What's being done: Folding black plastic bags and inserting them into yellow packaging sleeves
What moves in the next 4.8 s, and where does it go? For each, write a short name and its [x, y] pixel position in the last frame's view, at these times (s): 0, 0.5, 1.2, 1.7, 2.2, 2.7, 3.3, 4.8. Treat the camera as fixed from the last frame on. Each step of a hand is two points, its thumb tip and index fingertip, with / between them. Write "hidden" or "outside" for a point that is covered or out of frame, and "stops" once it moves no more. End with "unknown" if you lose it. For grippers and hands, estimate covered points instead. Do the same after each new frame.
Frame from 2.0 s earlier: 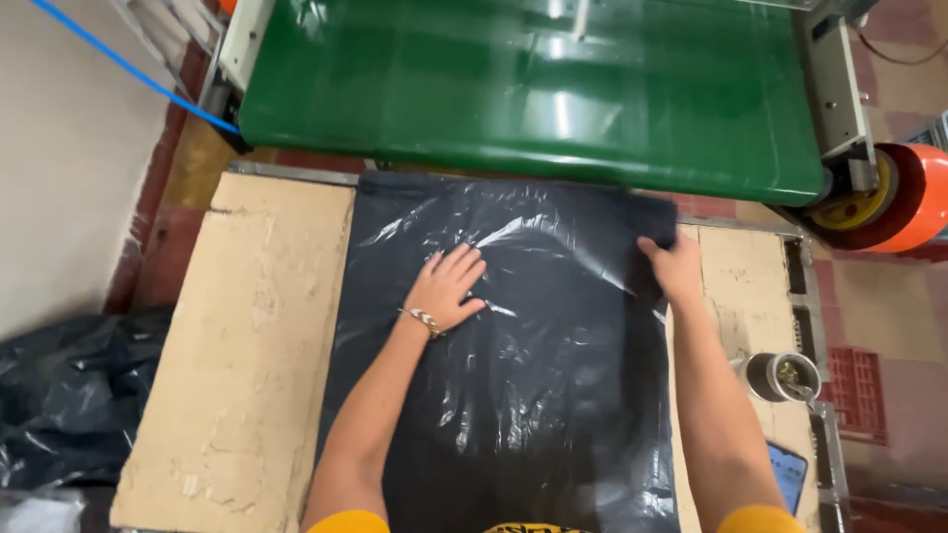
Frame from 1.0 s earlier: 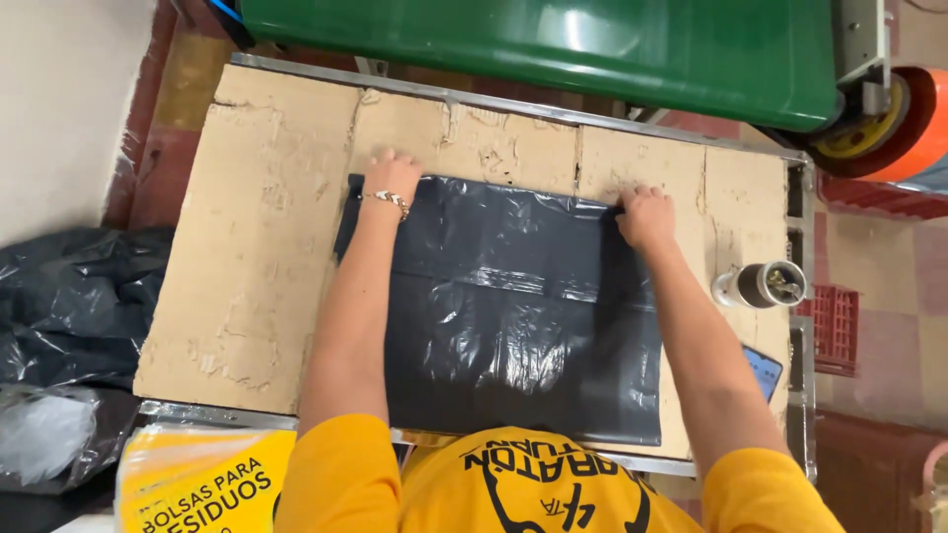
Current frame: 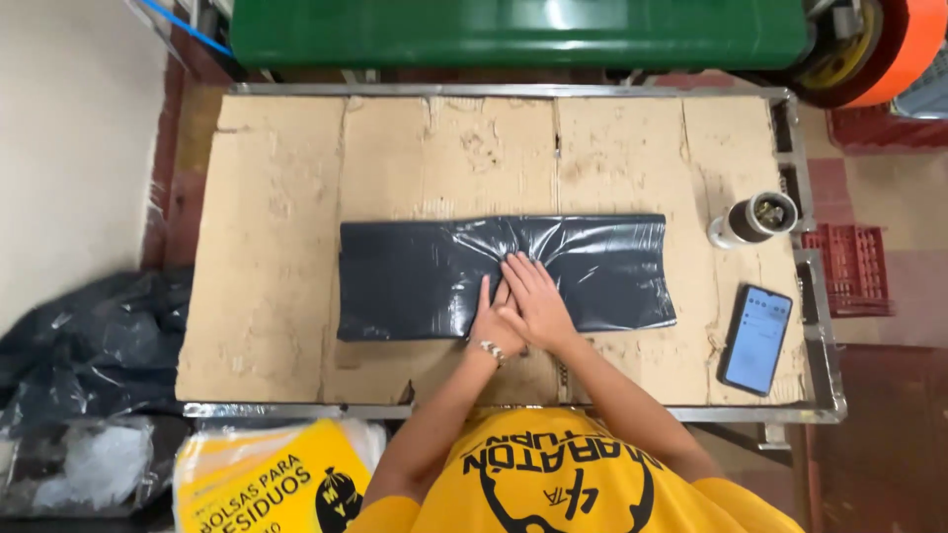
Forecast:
stack of black plastic bags: [504, 277] [505, 280] [511, 271] [523, 304] [550, 283] [559, 290] [518, 324] [479, 301]
yellow printed packaging sleeve: [281, 489] [281, 489] [281, 489] [281, 489] [281, 489] [281, 489] [281, 489] [225, 444]
left hand: [532, 315]/[529, 283] [517, 267]/[505, 228] [430, 333]/[431, 320] [464, 281]/[472, 290] [480, 278]/[469, 284] [541, 241]/[529, 228] [471, 302]/[457, 301] [248, 418]/[252, 415]
right hand: [499, 308]/[505, 262] [515, 259]/[543, 218] [483, 339]/[492, 285] [538, 336]/[529, 345] [563, 357]/[564, 355] [625, 338]/[629, 331] [530, 290]/[545, 282] [520, 286]/[518, 275]

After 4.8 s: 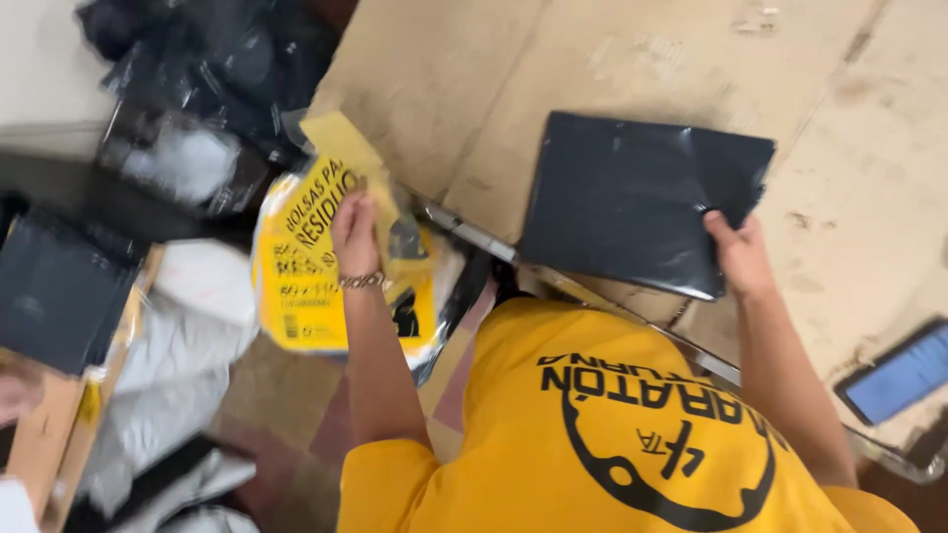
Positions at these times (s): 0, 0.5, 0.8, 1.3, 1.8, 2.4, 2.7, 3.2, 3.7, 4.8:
stack of black plastic bags: [644, 203] [725, 291] [718, 290] [722, 222] [613, 224] [606, 272] [621, 250] hidden hidden hidden
yellow printed packaging sleeve: [355, 215] [606, 44] [602, 79] [585, 74] [591, 34] [626, 134] [682, 139] [677, 153] [730, 303] outside
left hand: [375, 200]/[380, 199] [642, 158]/[638, 156] [639, 163]/[637, 154] [580, 204]/[582, 156] [527, 177]/[520, 152] [530, 246]/[552, 224] [552, 208]/[575, 194] [583, 174]/[565, 138] [620, 322]/[642, 303] outside
right hand: [708, 211]/[708, 197] [796, 325]/[797, 317] [787, 318]/[784, 313] [780, 259]/[772, 260] [707, 220]/[699, 222] [691, 255]/[687, 257] [702, 273]/[690, 285] [728, 198]/[737, 201] [742, 356]/[775, 337] outside

